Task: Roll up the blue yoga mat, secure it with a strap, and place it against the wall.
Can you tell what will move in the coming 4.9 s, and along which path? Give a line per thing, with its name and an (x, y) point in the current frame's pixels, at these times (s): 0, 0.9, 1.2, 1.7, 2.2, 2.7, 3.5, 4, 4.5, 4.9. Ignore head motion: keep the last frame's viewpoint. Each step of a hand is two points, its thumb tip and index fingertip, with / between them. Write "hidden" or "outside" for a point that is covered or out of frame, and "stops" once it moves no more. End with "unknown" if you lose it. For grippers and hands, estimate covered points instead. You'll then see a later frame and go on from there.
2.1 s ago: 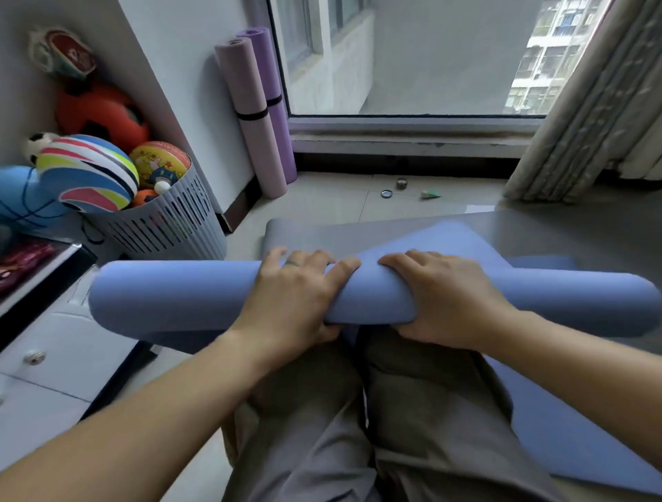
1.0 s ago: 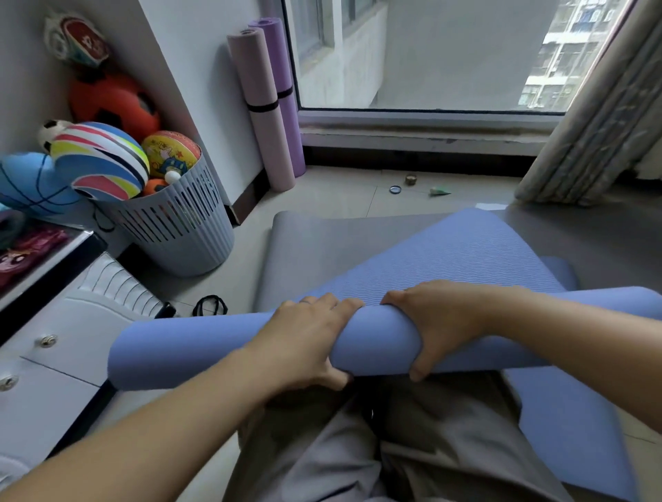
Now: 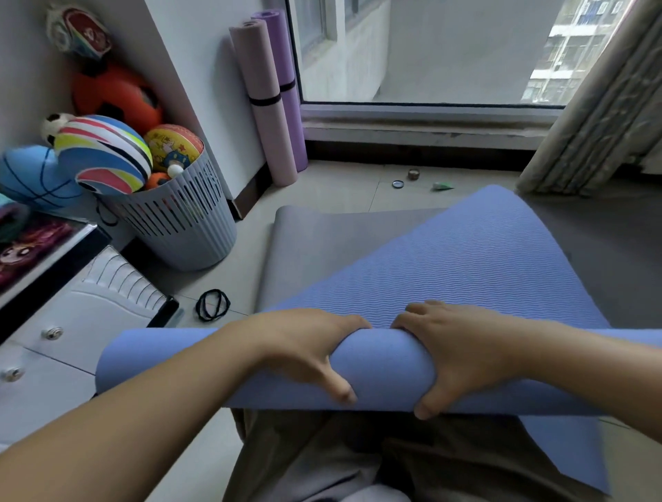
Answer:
blue yoga mat: (385, 367) (384, 326) (395, 315) (386, 345) (384, 326) (386, 300) (371, 331) (369, 321) (382, 302) (381, 356)
left hand: (355, 394)/(379, 337) (350, 356)/(371, 280) (370, 338)/(388, 261) (358, 370)/(380, 318) (363, 355)/(385, 288) (374, 322)/(394, 247) (359, 360)/(369, 288) (353, 348)/(359, 271) (370, 341)/(375, 248) (369, 384)/(375, 313)
right hand: (412, 414)/(388, 336) (398, 360)/(384, 296) (423, 348)/(390, 285) (401, 394)/(379, 311) (397, 370)/(376, 285) (398, 340)/(386, 268) (392, 375)/(369, 298) (389, 355)/(372, 290) (398, 347)/(372, 266) (395, 400)/(370, 318)

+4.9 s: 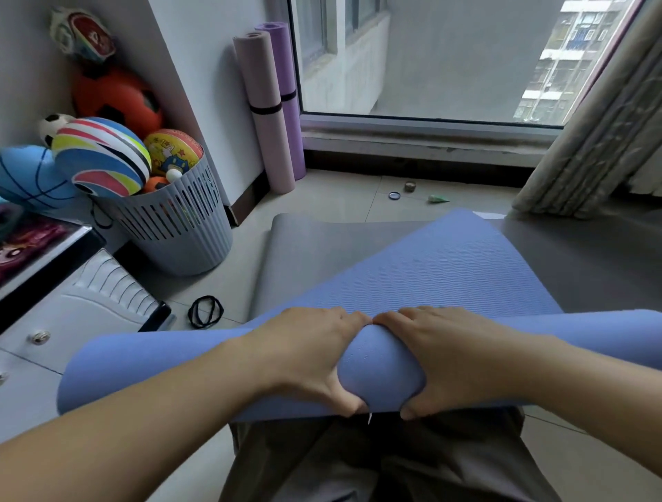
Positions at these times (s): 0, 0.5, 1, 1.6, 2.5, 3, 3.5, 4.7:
blue yoga mat: (381, 366) (374, 339) (361, 276) (375, 365) (372, 331) (376, 350) (377, 345) (377, 372)
left hand: (369, 395)/(374, 323) (361, 368)/(364, 281) (348, 311)/(348, 242) (364, 393)/(367, 319) (368, 358)/(373, 278) (358, 387)/(380, 313) (359, 360)/(373, 316) (368, 407)/(379, 314)
right hand: (395, 412)/(370, 327) (390, 380)/(367, 298) (379, 312)/(372, 249) (393, 410)/(365, 330) (393, 369)/(373, 291) (404, 392)/(372, 319) (399, 395)/(381, 306) (394, 418)/(376, 338)

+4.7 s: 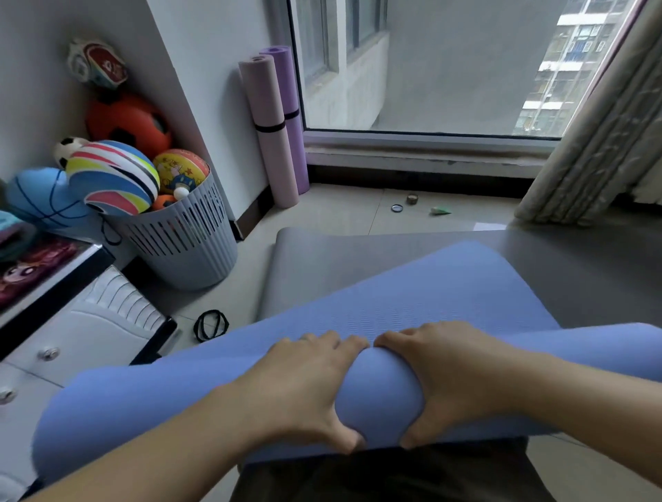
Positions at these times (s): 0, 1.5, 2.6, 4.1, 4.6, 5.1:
blue yoga mat: (379, 393) (387, 380) (399, 327) (382, 305) (376, 389) (372, 356)
left hand: (370, 429)/(380, 335) (371, 408)/(397, 327) (375, 347)/(403, 266) (353, 330)/(381, 249) (350, 423)/(373, 319) (354, 401)/(369, 296)
right hand: (396, 440)/(377, 358) (409, 425)/(385, 340) (412, 362)/(408, 291) (384, 341)/(377, 268) (385, 439)/(360, 330) (378, 398)/(362, 316)

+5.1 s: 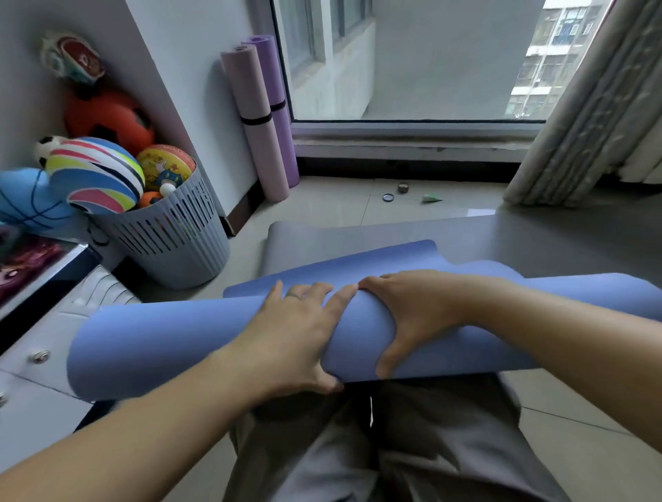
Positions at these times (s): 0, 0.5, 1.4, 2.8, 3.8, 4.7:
blue yoga mat: (364, 335) (352, 319) (358, 325) (361, 319) (350, 296) (371, 342)
left hand: (347, 380)/(360, 276) (337, 352)/(350, 263) (366, 359)/(352, 266) (348, 370)/(346, 280) (340, 327)/(339, 243) (366, 382)/(369, 276)
right hand: (371, 374)/(354, 297) (362, 361)/(353, 279) (366, 352)/(348, 280) (375, 352)/(357, 289) (363, 340)/(351, 264) (388, 384)/(353, 290)

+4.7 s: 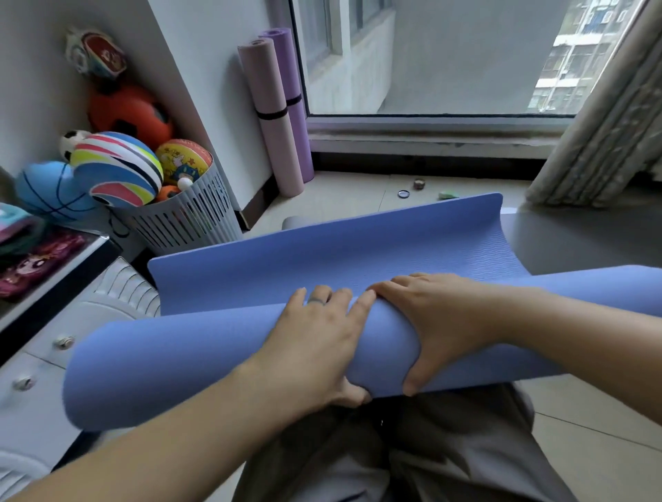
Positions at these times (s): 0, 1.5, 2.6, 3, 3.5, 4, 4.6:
blue yoga mat: (381, 345) (379, 344) (368, 295) (360, 268) (353, 267) (341, 127) (364, 220)
left hand: (375, 385)/(379, 277) (363, 383)/(382, 271) (347, 265)/(367, 239) (332, 266)/(342, 251) (365, 289)/(364, 277) (312, 185)/(328, 180) (327, 233)/(335, 248)
right hand: (397, 388)/(362, 291) (400, 397)/(377, 307) (371, 325)/(364, 243) (365, 289)/(364, 241) (354, 286)/(344, 232) (352, 170)/(358, 175) (409, 217)/(379, 248)

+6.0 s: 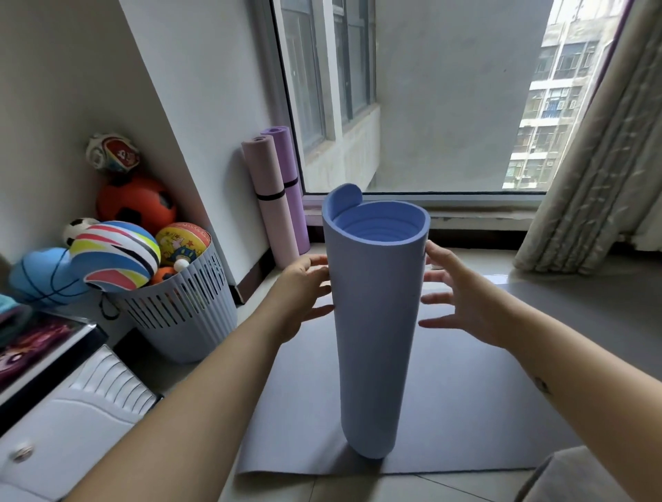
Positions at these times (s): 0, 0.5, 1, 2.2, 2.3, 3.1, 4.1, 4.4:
blue yoga mat: (374, 326) (374, 337) (375, 328) (360, 323) (360, 322) (384, 313) (328, 328) (293, 288)
left hand: (331, 265)/(340, 263) (367, 203)/(355, 264) (366, 260)/(357, 286) (343, 260)/(347, 281) (346, 256)/(347, 279) (366, 276)/(372, 238) (319, 334)/(329, 305) (288, 308)/(292, 288)
right hand: (415, 246)/(405, 267) (392, 246)/(392, 263) (393, 262)/(384, 276) (364, 246)/(364, 258) (364, 244)/(364, 257) (372, 283)/(363, 255) (327, 333)/(336, 309) (302, 317)/(306, 293)

